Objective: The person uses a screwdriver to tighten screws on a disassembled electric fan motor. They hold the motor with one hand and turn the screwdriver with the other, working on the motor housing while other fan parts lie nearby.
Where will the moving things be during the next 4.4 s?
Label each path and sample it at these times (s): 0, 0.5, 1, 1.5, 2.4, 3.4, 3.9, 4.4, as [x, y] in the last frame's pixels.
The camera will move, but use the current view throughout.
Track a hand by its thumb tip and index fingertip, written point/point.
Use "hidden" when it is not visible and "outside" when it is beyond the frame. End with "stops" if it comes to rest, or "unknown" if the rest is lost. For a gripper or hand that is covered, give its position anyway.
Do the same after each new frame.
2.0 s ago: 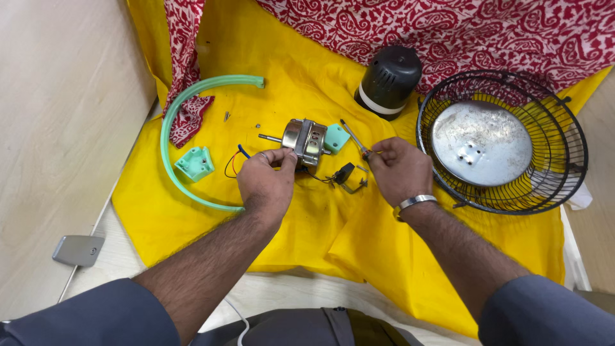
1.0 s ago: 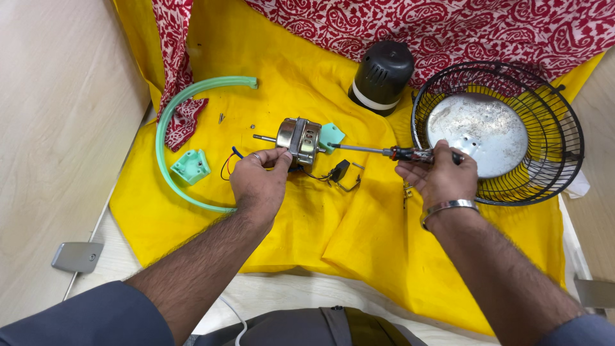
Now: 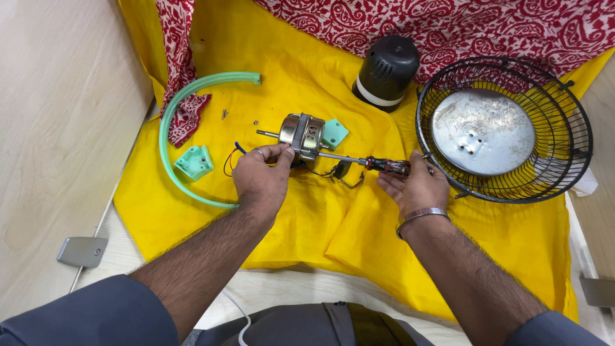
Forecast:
screwdriver with red and black handle: [370, 162] [370, 152] stops
right hand: [417, 154]/[411, 161] [426, 136]/[434, 149] [426, 137]/[440, 153] [426, 139]/[444, 148] [428, 134]/[450, 144] [424, 143]/[447, 143] [424, 136]/[451, 148] [427, 141]/[450, 146]

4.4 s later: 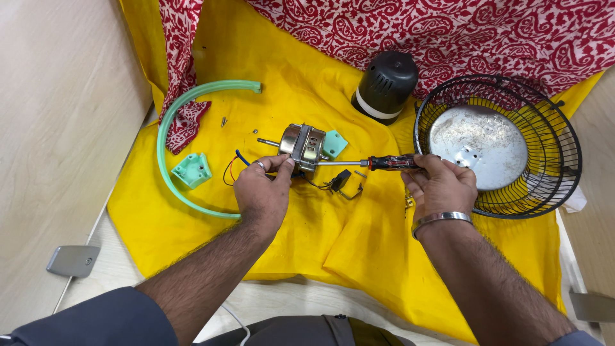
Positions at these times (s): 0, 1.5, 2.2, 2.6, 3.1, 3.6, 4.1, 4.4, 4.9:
right hand: [423, 154]/[445, 159] [421, 152]/[442, 156] [426, 154]/[444, 160] [421, 155]/[442, 160] [423, 156]/[441, 169] [418, 162]/[437, 168] [417, 156]/[436, 159] [420, 160]/[436, 160] [415, 176]/[431, 168]

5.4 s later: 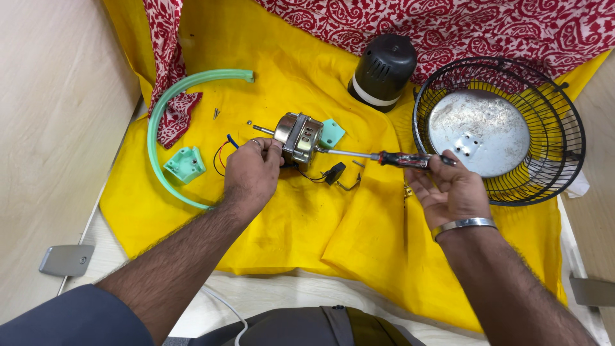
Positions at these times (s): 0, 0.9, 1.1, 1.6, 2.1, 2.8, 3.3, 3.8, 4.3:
screwdriver with red and black handle: [381, 158] [350, 138] stops
long metal screw: [305, 157] [305, 157] [301, 155] [321, 147] [335, 117] [358, 122] stops
long metal screw: [358, 163] hidden hidden hidden hidden hidden hidden [318, 141] [305, 149]
right hand: [436, 165]/[445, 153] [324, 166]/[326, 154] [305, 163]/[311, 154] [330, 151]/[330, 154] [344, 127]/[336, 133] [356, 165]/[359, 160] [360, 163]/[363, 163] [327, 147]/[331, 144] [311, 152]/[313, 149]

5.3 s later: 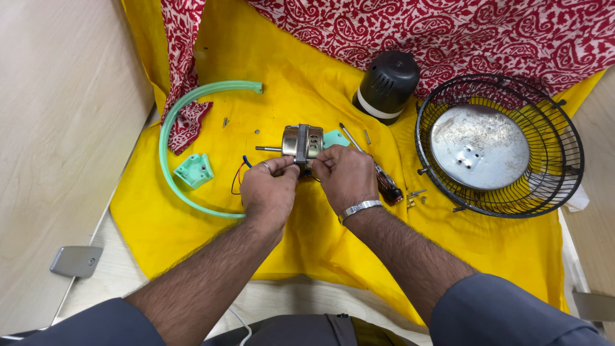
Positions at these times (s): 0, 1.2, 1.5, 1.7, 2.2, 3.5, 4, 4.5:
screwdriver with red and black handle: [374, 165] [374, 165] [374, 165] [374, 165] [370, 164] [378, 177] [373, 176] [377, 165]
right hand: [313, 166]/[321, 163] [315, 164]/[327, 166] [313, 163]/[322, 167] [323, 160]/[329, 173] [377, 195]/[389, 180] [430, 170]/[410, 181] [424, 168]/[409, 180] [431, 156]/[445, 167]

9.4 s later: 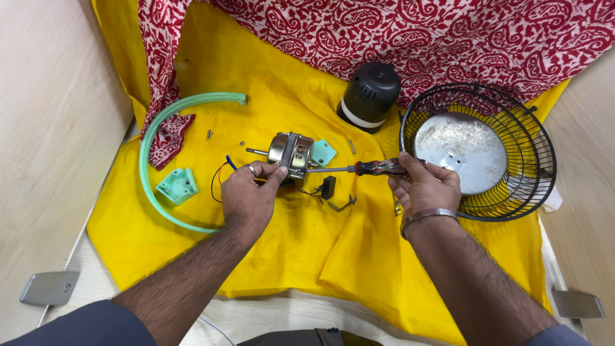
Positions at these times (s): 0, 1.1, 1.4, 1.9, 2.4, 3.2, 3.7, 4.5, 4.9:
screwdriver with red and black handle: [357, 168] [355, 167] [358, 168] [351, 179] [345, 183] [345, 180] [345, 177] stops
left hand: [282, 170]/[278, 171] [283, 172]/[278, 171] [280, 170]/[275, 168] [272, 165]/[273, 137] [272, 160]/[272, 134] [272, 159]/[263, 163] [273, 159]/[269, 156] stops
right hand: [406, 157]/[429, 164] [401, 159]/[425, 158] [407, 160]/[417, 151] [380, 198]/[388, 180] [374, 200]/[379, 184] [371, 196]/[378, 182] [370, 198]/[379, 180] [375, 188]/[375, 179] [374, 190]/[379, 178]

